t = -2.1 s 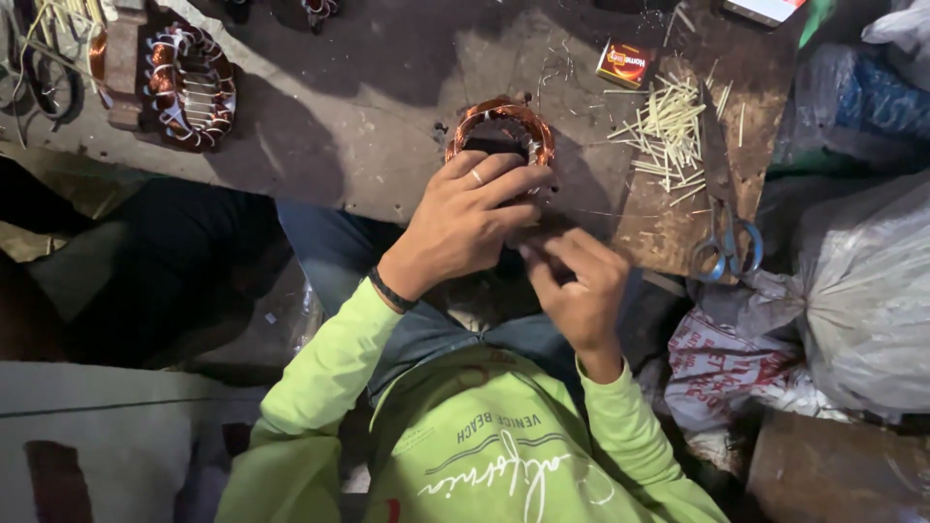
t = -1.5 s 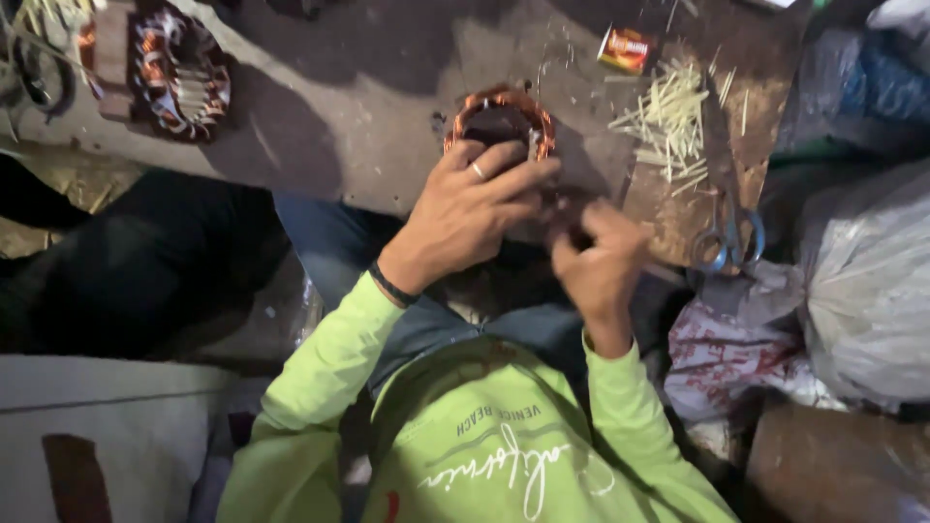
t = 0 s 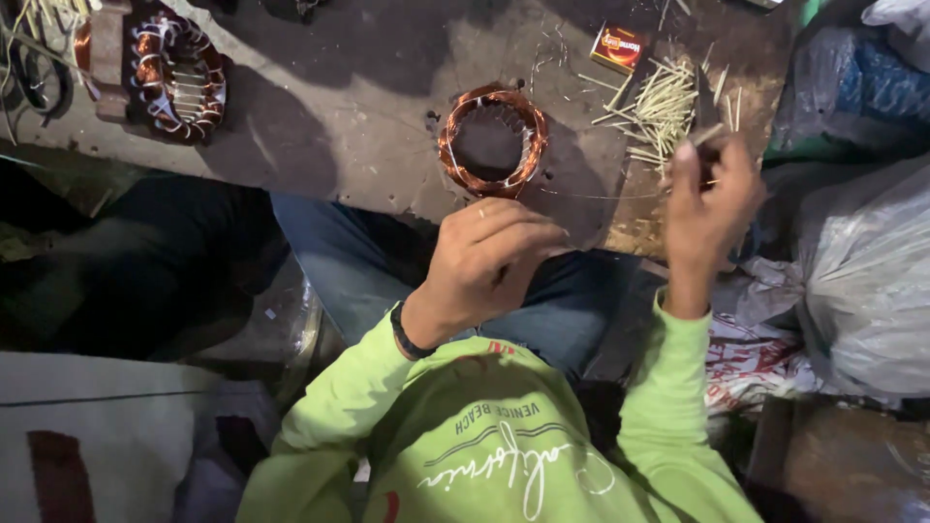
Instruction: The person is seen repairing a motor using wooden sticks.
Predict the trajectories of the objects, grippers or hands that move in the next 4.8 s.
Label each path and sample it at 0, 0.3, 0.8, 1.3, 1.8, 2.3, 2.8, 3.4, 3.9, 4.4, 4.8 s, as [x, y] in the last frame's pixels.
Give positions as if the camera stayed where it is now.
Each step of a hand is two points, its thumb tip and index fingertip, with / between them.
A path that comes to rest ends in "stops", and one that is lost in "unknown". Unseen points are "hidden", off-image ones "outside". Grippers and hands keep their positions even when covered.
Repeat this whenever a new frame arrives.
thin pale stick: [705, 137] [643, 245] [701, 273] [697, 275] [674, 267] [648, 266] [632, 273] [624, 270] [579, 260] [548, 251] [524, 244]
left hand: [544, 250]/[555, 232] [568, 250]/[574, 234] [583, 267]/[596, 250] [585, 266]/[593, 249] [578, 264]/[590, 248] [588, 267]/[595, 198] [592, 272]/[595, 204] [589, 274]/[596, 206] [549, 261]/[544, 242] [552, 309]/[569, 281] [537, 334]/[549, 312]
right hand: [676, 147]/[684, 146] [632, 246]/[635, 234] [684, 263]/[699, 262] [684, 264]/[699, 262] [663, 259]/[679, 255] [637, 258]/[646, 258] [625, 264]/[634, 264] [621, 258]/[630, 260] [579, 247]/[584, 245] [567, 269]/[569, 256] [517, 240]/[526, 223]

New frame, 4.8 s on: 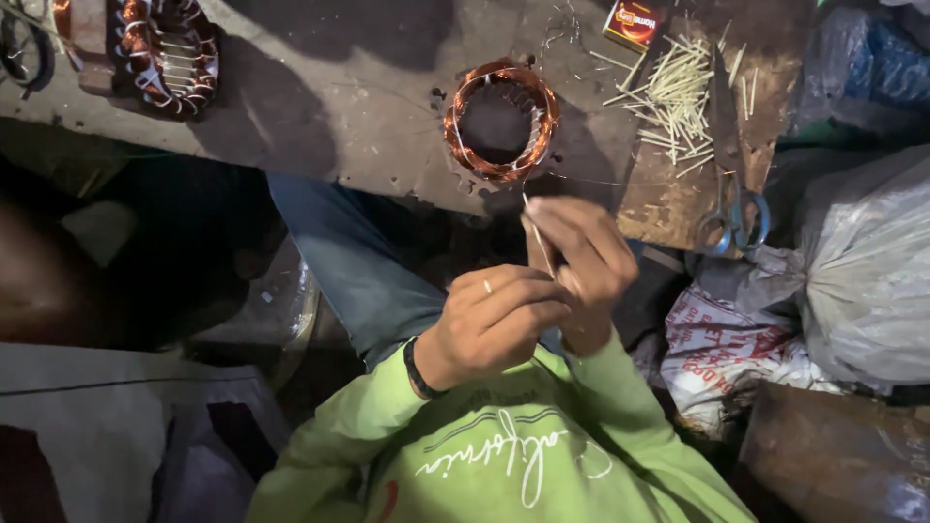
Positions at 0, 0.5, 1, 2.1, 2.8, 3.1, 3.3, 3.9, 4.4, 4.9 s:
thin pale stick: [536, 230] [526, 200] [527, 193] [452, 149] stops
thin pale stick: hidden hidden hidden hidden [662, 241] [656, 280] [657, 279] [655, 279] [615, 259] [579, 242]
left hand: [547, 323]/[560, 300] [505, 256]/[535, 218] [507, 221]/[535, 217] [494, 214]/[492, 199] [564, 253]/[567, 237] [567, 272]/[581, 256] [561, 270]/[580, 255] [566, 272]/[583, 255] [571, 257]/[569, 211] [560, 273]/[567, 232]
right hand: [526, 225]/[537, 208] [551, 237]/[545, 234] [536, 230]/[540, 206] [634, 117]/[643, 94] [636, 234]/[637, 232] [646, 267]/[666, 264] [649, 268]/[667, 264] [648, 268]/[667, 264] [615, 248]/[621, 255] [571, 250]/[574, 238]

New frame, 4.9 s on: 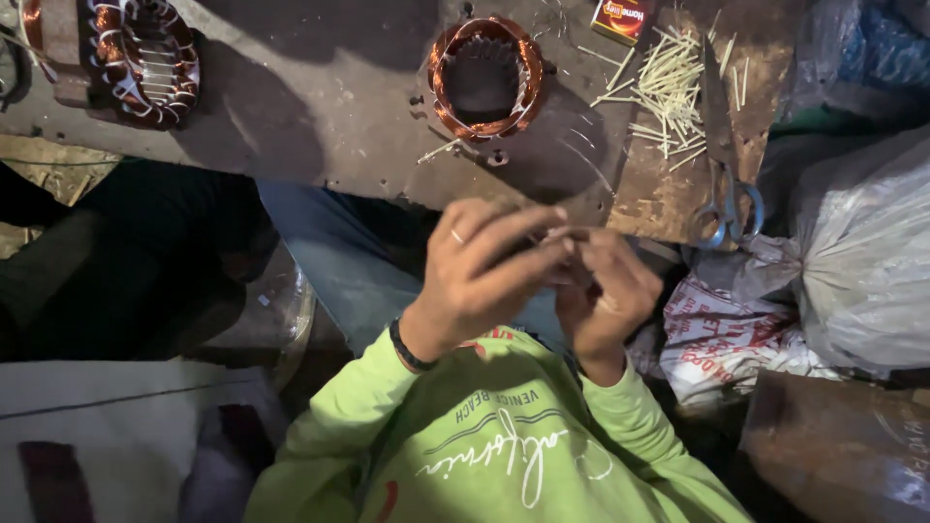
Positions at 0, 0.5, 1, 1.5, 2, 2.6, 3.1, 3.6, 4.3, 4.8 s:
thin pale stick: [570, 244] [485, 178] [485, 176] [484, 174] [484, 171] [488, 168] hidden hidden hidden hidden
left hand: [552, 276]/[557, 235] [477, 272]/[490, 245] [539, 122]/[550, 94] [522, 133]/[542, 3] [206, 151]/[175, 139] [427, 237]/[429, 224] [525, 170]/[574, 129] [504, 162]/[561, 130] [518, 166]/[552, 141] [503, 161]/[544, 141]
right hand: [563, 251]/[565, 239] [503, 195]/[529, 174] [583, 168]/[585, 163] [750, 282]/[752, 277] [561, 203]/[558, 189] [529, 218]/[507, 193] [578, 154]/[572, 151] [574, 161]/[571, 162] [544, 159]/[549, 152] [554, 153]/[537, 166]

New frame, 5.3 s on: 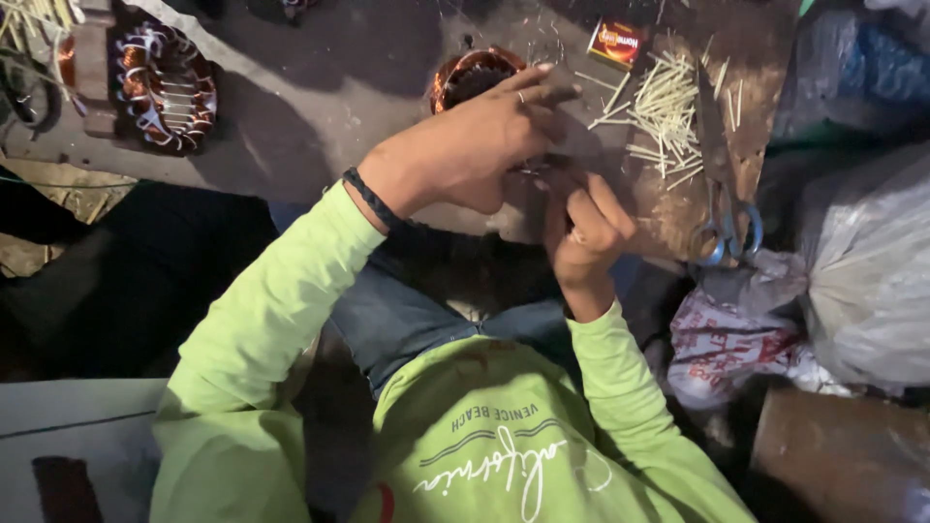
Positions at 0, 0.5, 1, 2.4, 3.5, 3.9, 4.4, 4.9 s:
left hand: [504, 184]/[555, 156] [502, 185]/[552, 150] [513, 181]/[542, 163] [517, 192]/[520, 178] [519, 192]/[530, 178] [519, 193]/[539, 179] [521, 196]/[595, 120] [489, 267]/[497, 243]
right hand: [557, 175]/[551, 165] [546, 180]/[535, 180] [563, 187]/[573, 176] [558, 209]/[547, 200] [562, 198]/[558, 185] [580, 196]/[581, 183] [537, 186]/[545, 177] [564, 165]/[557, 211]

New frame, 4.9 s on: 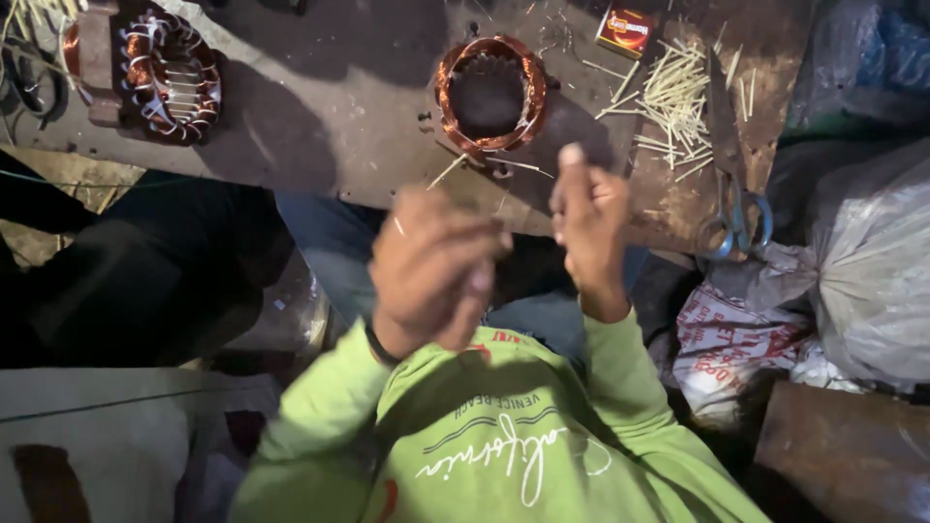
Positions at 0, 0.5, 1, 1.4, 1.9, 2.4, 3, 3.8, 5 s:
copper-wound motor stator ring: [490, 94] [490, 94] [494, 117] [497, 120] [499, 117] [500, 121] [494, 109] stops
thin pale stick: [513, 163] [513, 163] [479, 200] [498, 196] [505, 186] [514, 174] [517, 164] stops
thin pale stick: hidden hidden hidden hidden hidden hidden hidden [682, 199] [693, 249]
left hand: [485, 262]/[493, 237] [454, 216]/[453, 170] [443, 191]/[464, 167] [461, 197]/[478, 170] [490, 207]/[504, 176] [478, 201]/[503, 184] [455, 245]/[479, 210] [575, 226]/[586, 211] [606, 245]/[616, 233]
right hand: [564, 158]/[557, 205] [568, 177]/[570, 140] [474, 225]/[482, 181] [524, 199]/[523, 185] [520, 205]/[525, 185] [530, 174]/[538, 161] [620, 137]/[631, 105] [662, 191]/[660, 190] [680, 231]/[699, 238]

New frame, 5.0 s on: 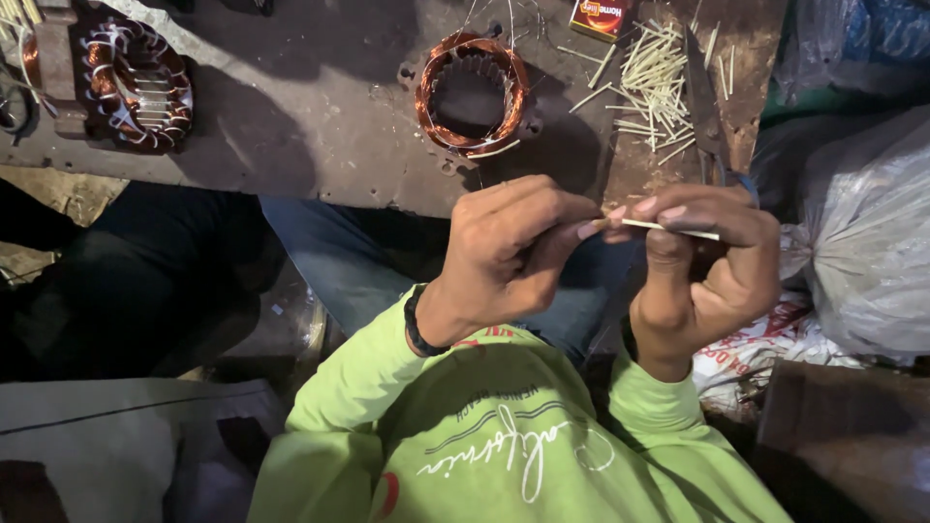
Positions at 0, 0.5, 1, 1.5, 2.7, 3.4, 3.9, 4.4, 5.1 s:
thin pale stick: [670, 230] [642, 224] [577, 226] [493, 224] [497, 155] hidden hidden hidden hidden
left hand: [583, 229]/[591, 216] [585, 228]/[598, 177] [537, 227]/[538, 205] [544, 337]/[555, 320] [473, 214]/[483, 174] [515, 171]/[551, 128] [512, 154]/[568, 119] [523, 168]/[564, 132] [522, 174]/[547, 136]
right hand: [655, 211]/[676, 217] [635, 202]/[648, 212] [581, 211]/[579, 215] [490, 231]/[489, 213] [607, 122]/[596, 114] [602, 147]/[596, 151] [554, 159]/[560, 146] [552, 176]/[545, 163] [558, 174]/[560, 165]

